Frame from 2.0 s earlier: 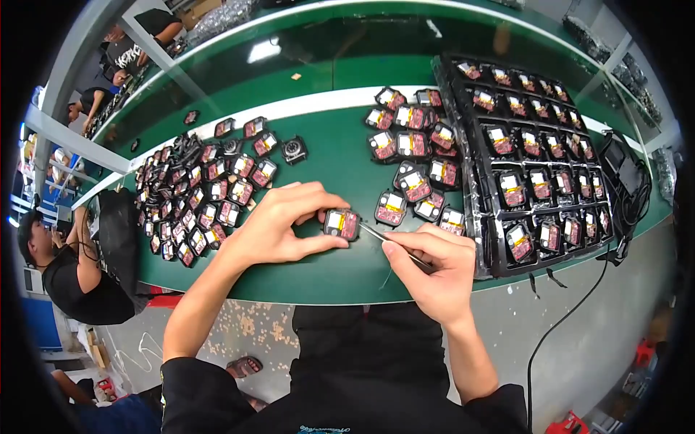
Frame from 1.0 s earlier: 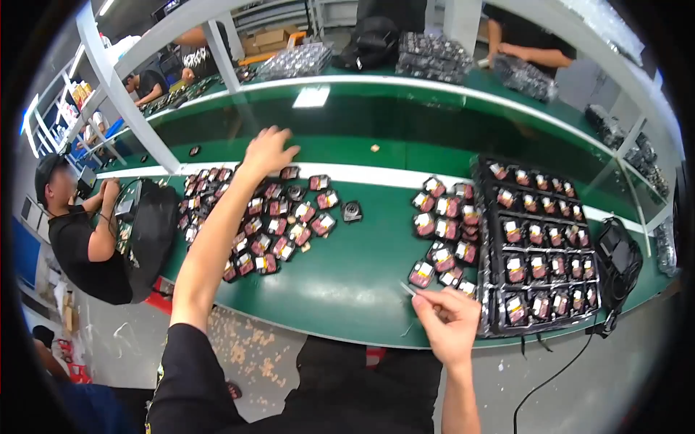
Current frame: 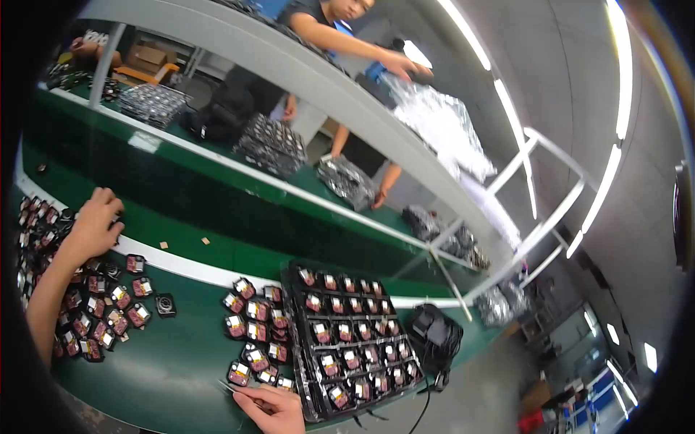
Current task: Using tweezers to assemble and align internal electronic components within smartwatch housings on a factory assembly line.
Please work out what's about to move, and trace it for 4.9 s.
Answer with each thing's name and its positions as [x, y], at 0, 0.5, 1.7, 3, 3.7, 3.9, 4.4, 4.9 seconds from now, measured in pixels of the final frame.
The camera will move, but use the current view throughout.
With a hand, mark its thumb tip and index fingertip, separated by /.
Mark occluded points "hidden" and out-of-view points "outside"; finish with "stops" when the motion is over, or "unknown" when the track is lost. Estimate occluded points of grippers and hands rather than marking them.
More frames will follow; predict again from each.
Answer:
black smartwatch housing with red board: [115, 220] [121, 223] [198, 382] [202, 385] [199, 389] stops
left hand: [114, 228]/[116, 214] [121, 222]/[117, 210] [185, 403]/[205, 368] [198, 411]/[199, 372] [190, 414]/[196, 377] stops
right hand: [236, 394]/[238, 389] [238, 400]/[239, 391] [249, 403]/[250, 390] [241, 402]/[234, 387] stops

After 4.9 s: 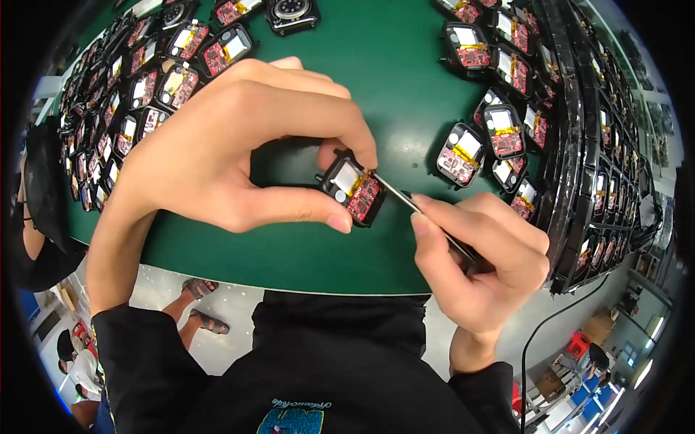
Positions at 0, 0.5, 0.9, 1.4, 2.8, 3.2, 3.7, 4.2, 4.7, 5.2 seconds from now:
metal tweezers: [421, 214] [442, 218] [445, 214] [445, 212] [455, 170] [453, 169] [451, 167] [439, 126] [441, 153] [461, 165]
black smartwatch housing with red board: [353, 189] [350, 157] [494, 2] outside stops
black smartwatch housing with red board: hidden hidden hidden hidden [297, 127] [328, 57] [284, 111] [272, 202] [268, 173] [276, 98]
left hand: [331, 233]/[352, 164] [338, 191]/[366, 127] [501, 23]/outside outside [363, 152]/[388, 92] [358, 158]/[390, 105] [361, 138]/[397, 79] [364, 91]/[354, 42] [359, 134]/[344, 73] [353, 154]/[355, 93]
right hand: [426, 219]/[426, 195] [434, 213]/[445, 191] [434, 218]/[442, 196] [437, 213]/[444, 189] [461, 196]/[458, 183] [462, 202]/[458, 188] [457, 191]/[454, 175] [441, 136]/[439, 128] [444, 168]/[446, 153] [467, 190]/[468, 173]

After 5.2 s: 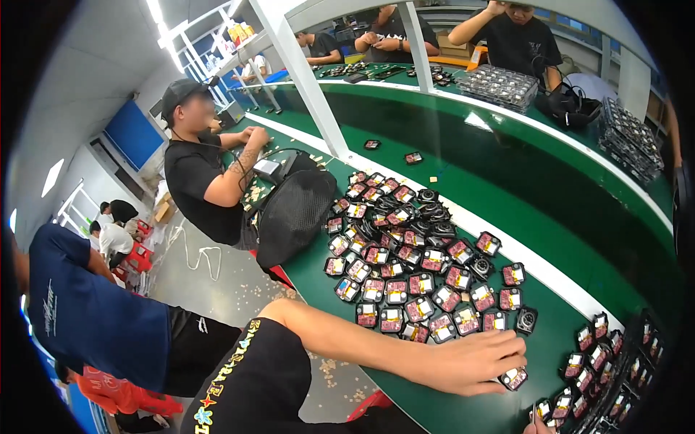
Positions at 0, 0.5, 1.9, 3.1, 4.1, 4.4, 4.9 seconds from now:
metal tweezers: [534, 416] [528, 425] [511, 420] [507, 422] [514, 427] [511, 432] [511, 422]
black smartwatch housing with red board: [513, 376] [503, 401] [508, 396] [499, 400] [497, 402] [517, 385] [600, 324]
left hand: [497, 391]/[519, 366] [482, 415]/[510, 394] [475, 410]/[508, 385] [468, 411]/[500, 389] [470, 406]/[503, 386] [492, 388]/[520, 364] [594, 329]/[605, 304]
right hand: [528, 429]/[534, 421] [526, 432]/[531, 424] [509, 421]/[517, 410] [506, 423]/[513, 412] [514, 424]/[524, 417] [508, 430]/[517, 423] [509, 423]/[516, 416]

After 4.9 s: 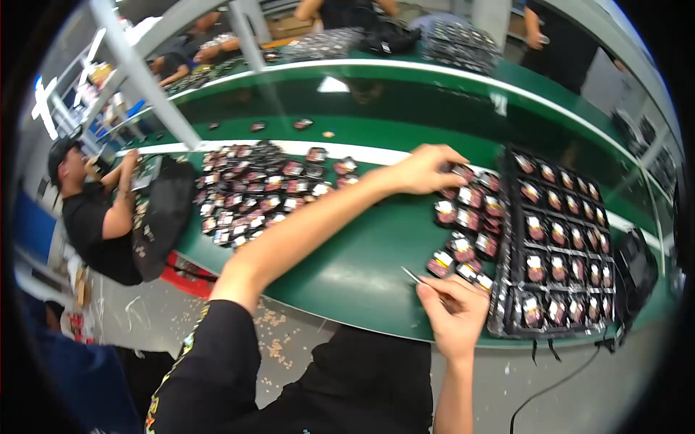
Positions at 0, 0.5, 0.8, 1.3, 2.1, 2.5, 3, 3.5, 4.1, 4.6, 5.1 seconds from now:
black smartwatch housing with red board: [303, 124] [337, 124] [316, 119] [386, 241] [387, 263] [388, 268] [390, 265] [384, 267] [385, 270] [384, 269] [390, 266]
left hand: [465, 185]/[468, 164] [350, 132]/[347, 119] [323, 127]/[323, 114] [381, 266]/[411, 237] [373, 286]/[394, 258] [372, 289]/[393, 259] [374, 287]/[393, 257] [367, 287]/[392, 259] [367, 291]/[387, 263] [367, 288]/[386, 264] [373, 285]/[394, 257]

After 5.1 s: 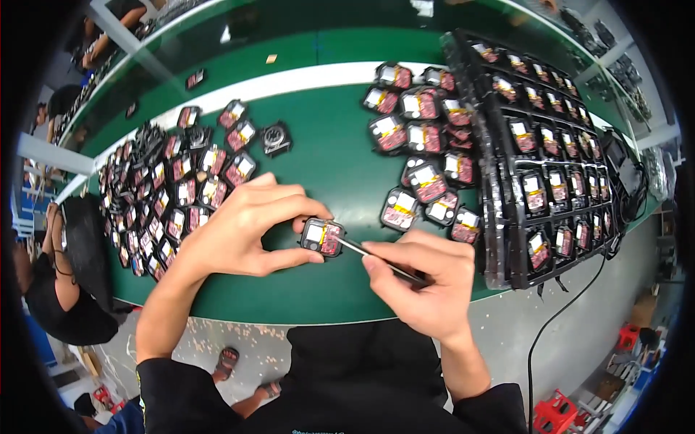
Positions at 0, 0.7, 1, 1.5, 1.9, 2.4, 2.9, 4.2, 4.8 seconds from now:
black smartwatch housing with red board: [323, 237] [441, 135] stops
black smartwatch housing with red board: [195, 79] [195, 79] [230, 115] [314, 199] [312, 201] [328, 240] [324, 244] stops
left hand: [312, 261]/[326, 218] [419, 135]/[427, 102] [233, 68]/[222, 61] [312, 205]/[342, 164] [308, 230]/[322, 180] [321, 270]/[342, 220] [319, 273]/[340, 222] [315, 272]/[332, 221] [312, 275]/[332, 228]
right hand: [371, 260]/[371, 245] [370, 261]/[369, 247] [368, 261]/[365, 247] [373, 264]/[371, 249] [375, 264]/[374, 246] [386, 260]/[382, 247] [385, 255]/[380, 242] [381, 254]/[375, 240] [379, 260]/[373, 244]

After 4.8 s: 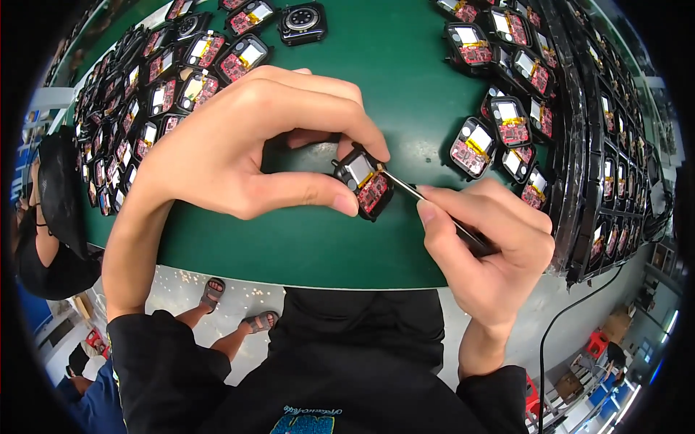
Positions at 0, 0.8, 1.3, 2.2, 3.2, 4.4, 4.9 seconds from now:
metal tweezers: [431, 205] [424, 210] [422, 236] [423, 230] [427, 221] [430, 230] [439, 213]
black smartwatch housing with red board: [364, 182] [360, 183] [369, 164] [547, 127] stops
black smartwatch housing with red board: [133, 6] [133, 6] [133, 6] [133, 6] [133, 6] [368, 142] [361, 181]
left hand: [333, 220]/[370, 156] [335, 219]/[365, 166] [341, 196]/[375, 133] outside outside [337, 177]/[389, 102] [335, 221]/[373, 146]
right hand: [428, 210]/[427, 188] [425, 213]/[420, 192] [412, 236]/[413, 217] [417, 231]/[413, 217] [416, 222]/[416, 209] [420, 230]/[424, 208] [438, 215]/[437, 198]

